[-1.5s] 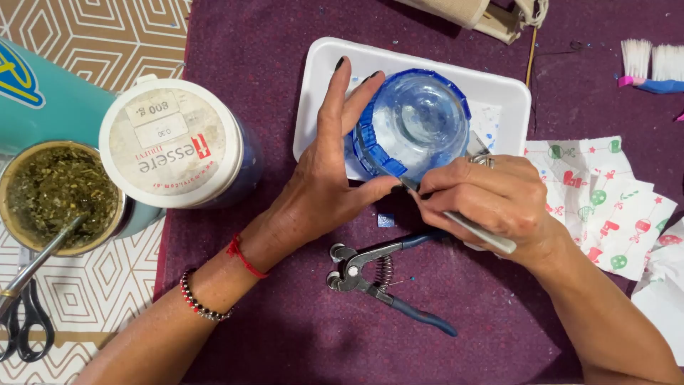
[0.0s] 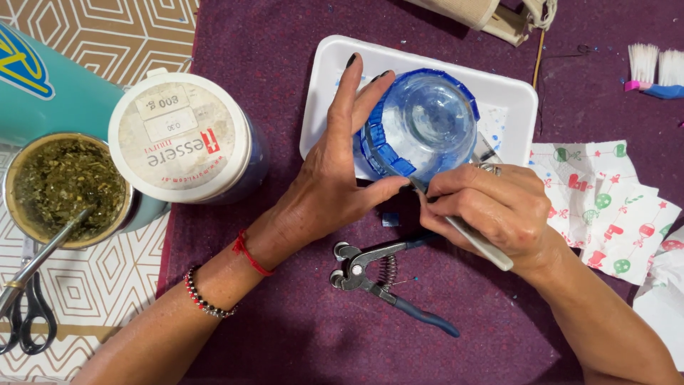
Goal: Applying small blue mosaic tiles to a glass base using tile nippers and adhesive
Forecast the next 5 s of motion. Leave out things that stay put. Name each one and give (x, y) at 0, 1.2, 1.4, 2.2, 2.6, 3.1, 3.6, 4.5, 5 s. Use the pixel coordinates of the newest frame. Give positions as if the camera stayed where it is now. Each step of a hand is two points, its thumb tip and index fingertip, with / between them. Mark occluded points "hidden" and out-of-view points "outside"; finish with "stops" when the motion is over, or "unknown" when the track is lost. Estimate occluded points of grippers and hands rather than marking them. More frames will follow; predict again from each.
gray craft knife: (464, 228) (469, 231) (470, 232) (529, 275) (464, 261) (460, 257) (467, 264) (505, 182) (491, 146)
left hand: (406, 185)/(357, 64) (408, 184)/(355, 66) (408, 183)/(355, 64) (398, 183)/(368, 58) (385, 175)/(360, 55) (395, 174)/(359, 55) (402, 170)/(350, 57) (401, 171)/(352, 60) (401, 170)/(345, 57)
right hand: (414, 204)/(440, 208) (419, 203)/(447, 208) (421, 203)/(451, 209) (501, 253)/(481, 216) (437, 216)/(431, 206) (434, 218)/(427, 204) (442, 221)/(438, 216) (448, 162)/(469, 161) (454, 143)/(457, 139)

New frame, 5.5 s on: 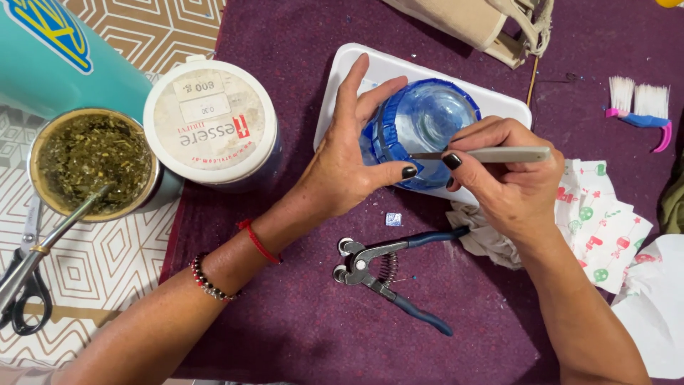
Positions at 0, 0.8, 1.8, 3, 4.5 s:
gray craft knife: (483, 155) (505, 147) (590, 210) (580, 237) (476, 253)
crumpled white tissue: (481, 235) (481, 235) (519, 243) (494, 246) (482, 240)
left hand: (412, 169)/(367, 60) (412, 172)/(368, 62) (478, 229)/(487, 223) (489, 236)/(503, 225) (397, 225)/(384, 233)
right hand: (449, 152)/(458, 150) (477, 146)/(485, 144) (576, 201)/(605, 197) (580, 228)/(596, 229) (453, 242)/(447, 223)

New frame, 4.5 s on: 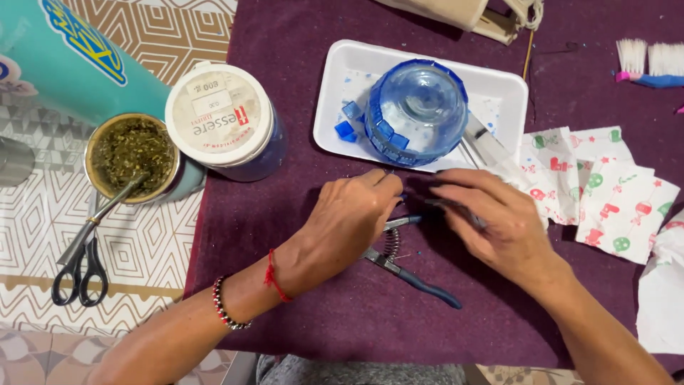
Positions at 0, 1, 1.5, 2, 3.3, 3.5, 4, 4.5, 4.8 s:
gray craft knife: (462, 212) hidden hidden hidden (480, 199) (480, 199) (480, 199) (480, 199) hidden
blue-handled wheeled tile nippers: (389, 245) (389, 245) (389, 245) (389, 245) (389, 245) (389, 245) (396, 238) (545, 161) (489, 178)
small blue mosaic tile: (401, 197) (423, 146) (413, 147) (413, 147) (407, 148) (451, 164) (401, 150) (400, 144) (447, 117)
left hand: (392, 198)/(380, 205) (373, 166)/(380, 132) (372, 170)/(377, 142) (373, 168)/(386, 146) (426, 156)/(427, 149) (447, 160)/(455, 161) (401, 153)/(401, 144) (395, 156)/(393, 142) (443, 132)/(442, 116)
right hand: (444, 206)/(434, 188) (436, 140)/(436, 138) (431, 146)/(425, 140) (427, 150)/(424, 140) (427, 298)/(426, 207) (434, 282)/(432, 213) (432, 275)/(425, 206) (504, 223)/(488, 189) (489, 254)/(455, 223)

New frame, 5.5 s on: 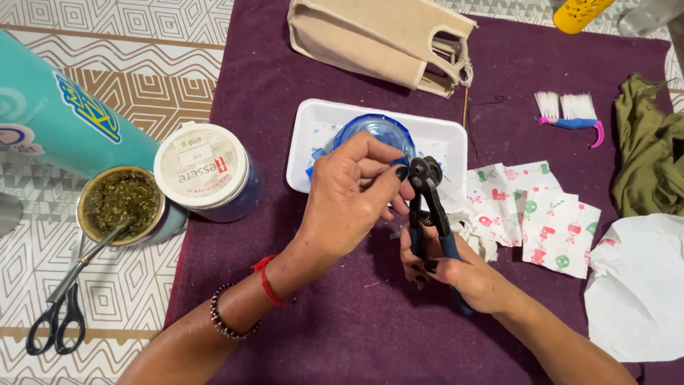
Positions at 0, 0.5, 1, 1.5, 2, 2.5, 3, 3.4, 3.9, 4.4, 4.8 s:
left hand: (403, 171)/(398, 167) (399, 172)/(394, 170) (398, 175)/(400, 173) (398, 176)/(398, 167) (392, 174)/(395, 161) stops
right hand: (431, 272)/(412, 259) (425, 266)/(410, 258) (427, 269)/(414, 258) (425, 277)/(397, 254) (421, 271)/(405, 260) (423, 277)/(401, 258) (422, 273)/(410, 264) (425, 277)/(401, 258) (420, 271)/(401, 258) (421, 274)/(406, 264) (421, 274)/(409, 266)

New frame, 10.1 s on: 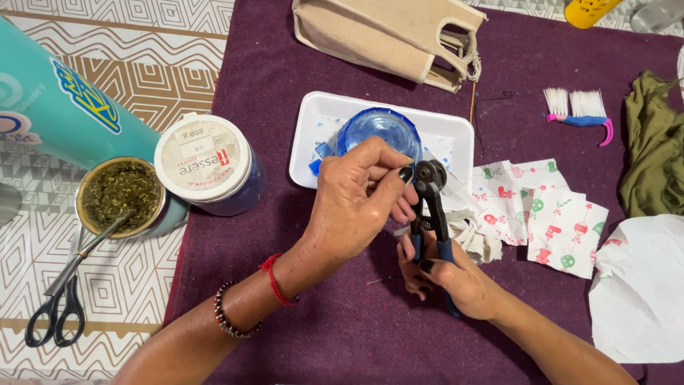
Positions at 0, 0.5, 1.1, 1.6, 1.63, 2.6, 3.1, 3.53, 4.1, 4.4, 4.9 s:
blue-handled wheeled tile nippers: (430, 212) (446, 202) (432, 214) (427, 214) (427, 214) (428, 214) (427, 214) (429, 214) (429, 214) (427, 213) (442, 200)
left hand: (401, 175)/(408, 175) (403, 158)/(403, 139) (403, 169)/(401, 164) (401, 163)/(395, 159) (401, 163)/(395, 159) (397, 169)/(395, 162) (394, 170)/(395, 161) (396, 171)/(397, 163) (396, 172)/(396, 165) (397, 171)/(396, 167) (406, 166)/(401, 162)
right hand: (429, 265)/(412, 262) (421, 255)/(425, 247) (425, 274)/(410, 259) (427, 279)/(410, 259) (427, 278)/(409, 259) (426, 276)/(411, 261) (421, 269)/(411, 260) (424, 276)/(412, 260) (423, 272)/(411, 259) (422, 269)/(414, 258) (425, 251)/(419, 244)

